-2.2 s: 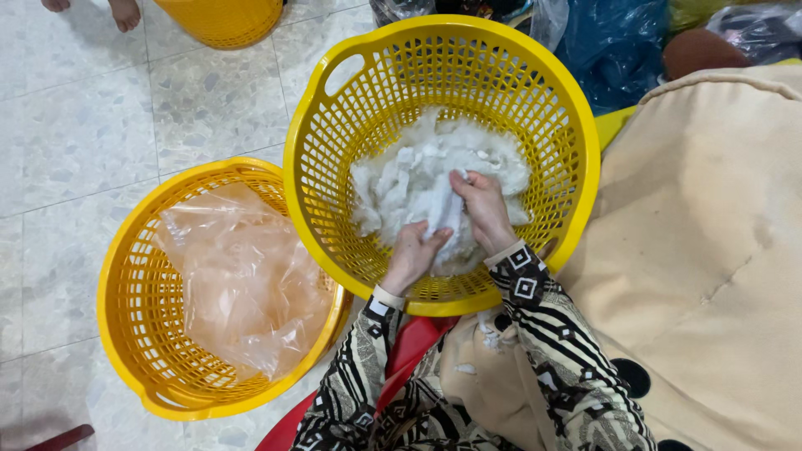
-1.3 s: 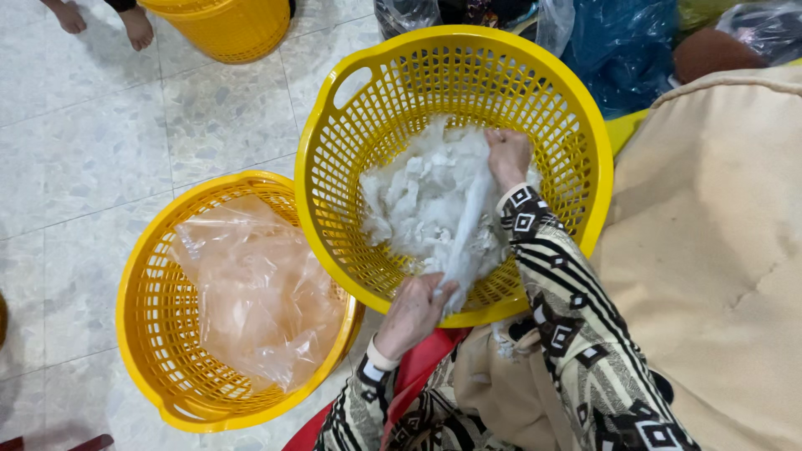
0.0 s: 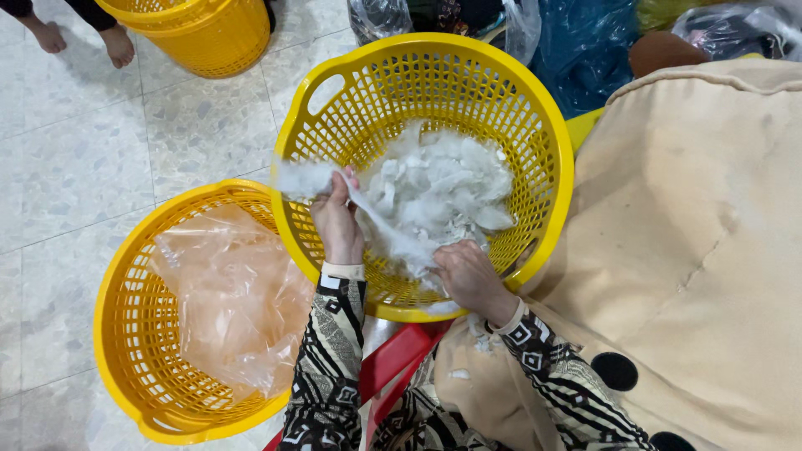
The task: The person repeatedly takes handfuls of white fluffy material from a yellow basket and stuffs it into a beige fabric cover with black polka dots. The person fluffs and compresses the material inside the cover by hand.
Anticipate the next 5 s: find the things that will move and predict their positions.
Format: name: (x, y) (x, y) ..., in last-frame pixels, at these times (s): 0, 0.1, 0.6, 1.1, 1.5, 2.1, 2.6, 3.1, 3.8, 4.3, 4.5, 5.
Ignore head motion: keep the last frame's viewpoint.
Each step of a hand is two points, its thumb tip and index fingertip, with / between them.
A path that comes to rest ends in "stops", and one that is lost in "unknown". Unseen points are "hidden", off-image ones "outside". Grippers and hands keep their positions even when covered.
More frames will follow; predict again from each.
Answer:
white fluffy stuffing: (420, 213) (420, 213) (432, 209) (427, 214) (438, 215) (416, 216) (419, 210) (431, 207) (422, 206) (421, 205) (424, 207) (410, 203)
left hand: (336, 175)/(343, 171) (314, 165)/(322, 160) (407, 226)/(383, 186) (460, 248)/(462, 258) (439, 271)/(442, 282) (363, 232)/(381, 237) (322, 177)/(344, 181) (426, 237)/(430, 218) (437, 227)/(431, 241) (432, 250)/(425, 267) (408, 266)/(406, 287) (373, 232)/(379, 221)
right hand: (440, 269)/(444, 271) (445, 266)/(448, 268) (465, 232)/(461, 226) (471, 198)/(468, 195) (512, 136)/(512, 134) (427, 253)/(418, 211) (429, 271)/(420, 267) (445, 222)/(440, 214) (440, 168)/(453, 179) (441, 151)/(459, 163) (496, 146)/(521, 149) (415, 249)/(412, 202)

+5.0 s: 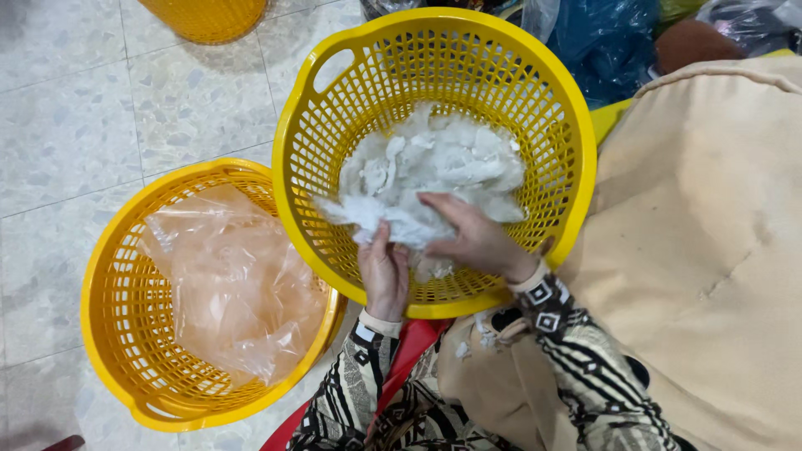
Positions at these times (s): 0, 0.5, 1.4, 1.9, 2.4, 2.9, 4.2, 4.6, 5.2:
white fluffy stuffing: (424, 198) (433, 198) (449, 199) (444, 205) (432, 208) (433, 219) (445, 215) (431, 204) (429, 202)
left hand: (383, 225)/(389, 214) (395, 188)/(399, 189) (314, 157)/(305, 152) (444, 219)/(439, 191) (481, 246)/(474, 213) (428, 261)/(423, 256) (428, 273)/(420, 268) (371, 250)/(369, 238) (395, 228)/(403, 217)
right hand: (428, 246)/(427, 197) (429, 241)/(438, 240) (538, 222)/(542, 218) (488, 226)/(486, 223) (477, 214)/(477, 207) (583, 117)/(587, 127) (544, 133)/(546, 144) (537, 145)/(539, 136) (428, 248)/(431, 238)

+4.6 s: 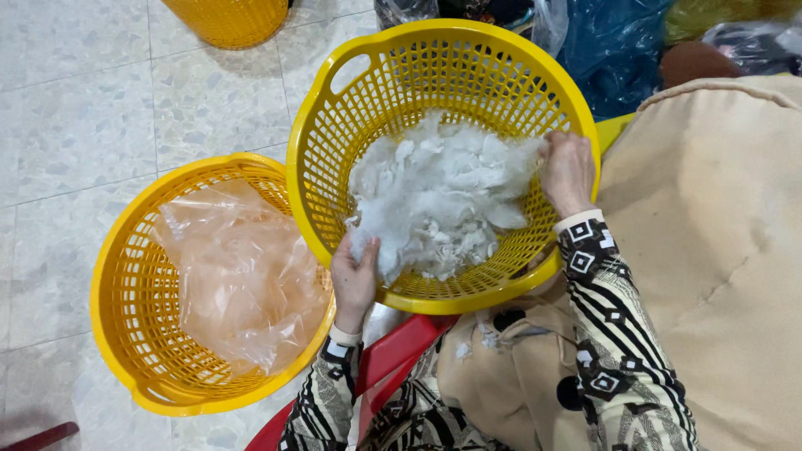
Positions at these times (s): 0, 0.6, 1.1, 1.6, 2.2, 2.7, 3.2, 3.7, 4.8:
left hand: (376, 240)/(374, 228) (400, 218)/(409, 208) (296, 180)/(319, 160) (307, 176)/(302, 163) (469, 233)/(471, 205) (380, 145)/(388, 142) (288, 91)/(298, 94) (198, 84)/(219, 84) (455, 236)/(445, 239)
right hand: (543, 144)/(544, 136) (432, 240)/(435, 231) (458, 244)/(450, 233) (495, 233)/(491, 218) (467, 231)/(478, 212) (442, 257)/(454, 257) (448, 264)/(458, 263) (463, 253)/(464, 258) (482, 196)/(479, 192)

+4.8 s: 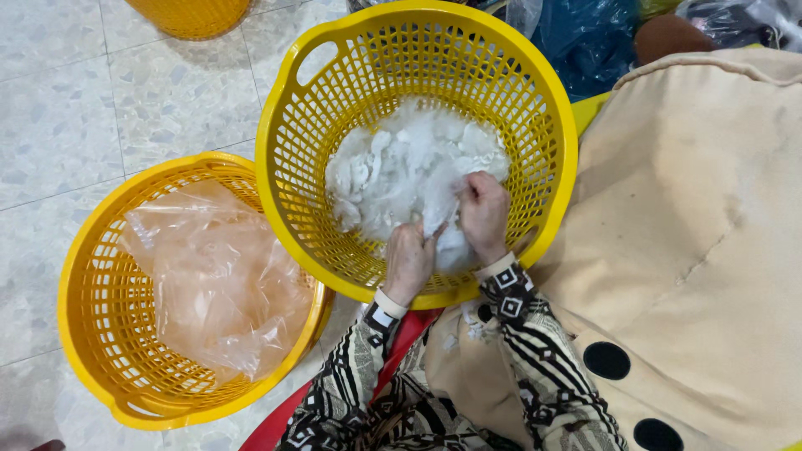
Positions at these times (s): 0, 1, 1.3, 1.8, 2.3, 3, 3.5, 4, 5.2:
left hand: (439, 229)/(430, 232) (433, 247)/(401, 205) (416, 224)/(405, 232) (343, 249)/(336, 258) (455, 224)/(408, 173) (432, 237)/(433, 233) (412, 277)/(409, 263) (400, 209)/(385, 167) (419, 252)/(402, 244)
right hand: (465, 187)/(461, 184) (414, 224)/(417, 215) (438, 198)/(443, 207) (499, 149)/(507, 153) (466, 171)/(472, 172) (469, 144)/(469, 151) (507, 121)/(513, 129) (411, 213)/(409, 202) (486, 169)/(489, 142)

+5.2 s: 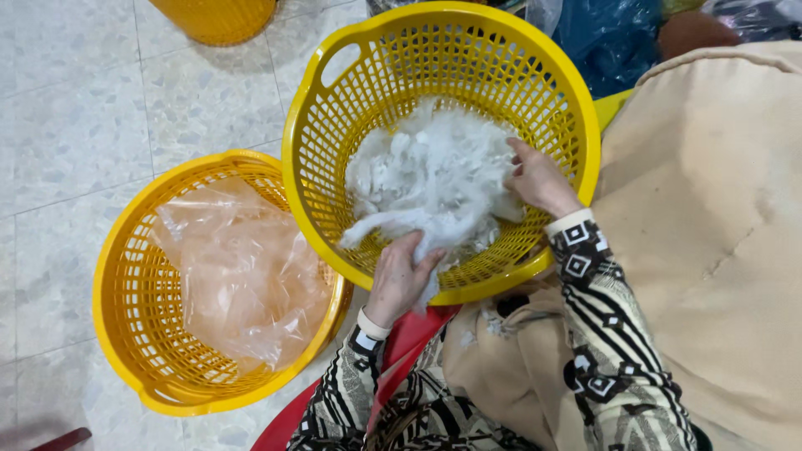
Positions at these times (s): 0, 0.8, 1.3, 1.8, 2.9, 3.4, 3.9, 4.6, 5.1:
white fluffy stuffing: (429, 190) (440, 187) (429, 184) (435, 181) (471, 182) (462, 179) (453, 186) (453, 183) (453, 178)
left hand: (440, 251)/(423, 242) (441, 230)/(435, 232) (348, 228)/(355, 229) (408, 208)/(411, 202) (401, 172)/(370, 144) (457, 212)/(462, 220) (432, 246)/(440, 237) (431, 217)/(418, 239) (435, 223)/(426, 237)
right hand: (508, 169)/(511, 143) (460, 173)/(461, 174) (530, 134)/(534, 134) (425, 228)/(432, 206) (514, 225)/(537, 200) (486, 216)/(519, 178) (540, 168)/(544, 166) (440, 240)/(448, 235) (456, 199)/(463, 208)

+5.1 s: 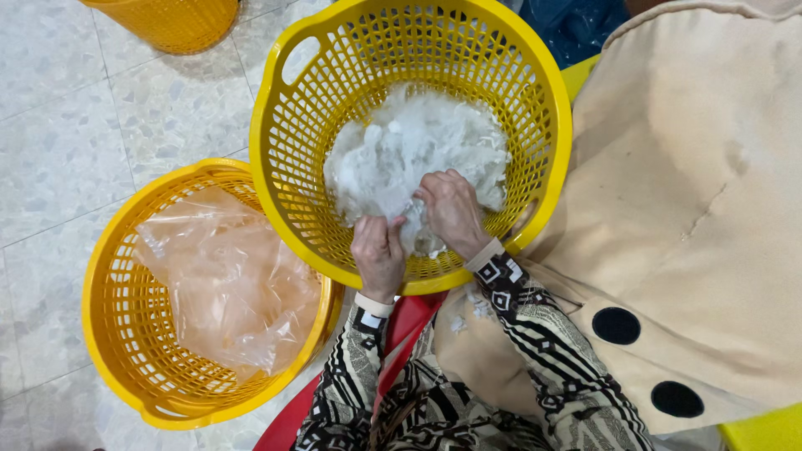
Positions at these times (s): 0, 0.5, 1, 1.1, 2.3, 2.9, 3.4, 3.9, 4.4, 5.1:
white fluffy stuffing: (414, 169) (404, 177) (411, 174) (409, 173) (407, 162) (424, 195) stops
beige fabric cover with black dots: (670, 215) (670, 215) (670, 215) (670, 215) (670, 215) (670, 215) (669, 279) (668, 313) (641, 291) (631, 294)
left hand: (401, 216)/(393, 232) (338, 220)/(340, 243) (367, 198)/(364, 221) (367, 187)/(366, 204) (408, 194)/(422, 174) (471, 313)/(463, 299) (458, 344)/(461, 340) (486, 328)/(498, 319) (534, 295)/(535, 288) (545, 361)/(560, 352)
right hand: (420, 189)/(428, 198) (488, 164)/(484, 163) (392, 232)/(407, 234) (391, 237)/(402, 240) (484, 202)/(482, 169) (479, 316)/(491, 296) (519, 317)/(522, 310) (550, 345)/(539, 323) (593, 391)/(609, 368) (561, 396)/(567, 378)

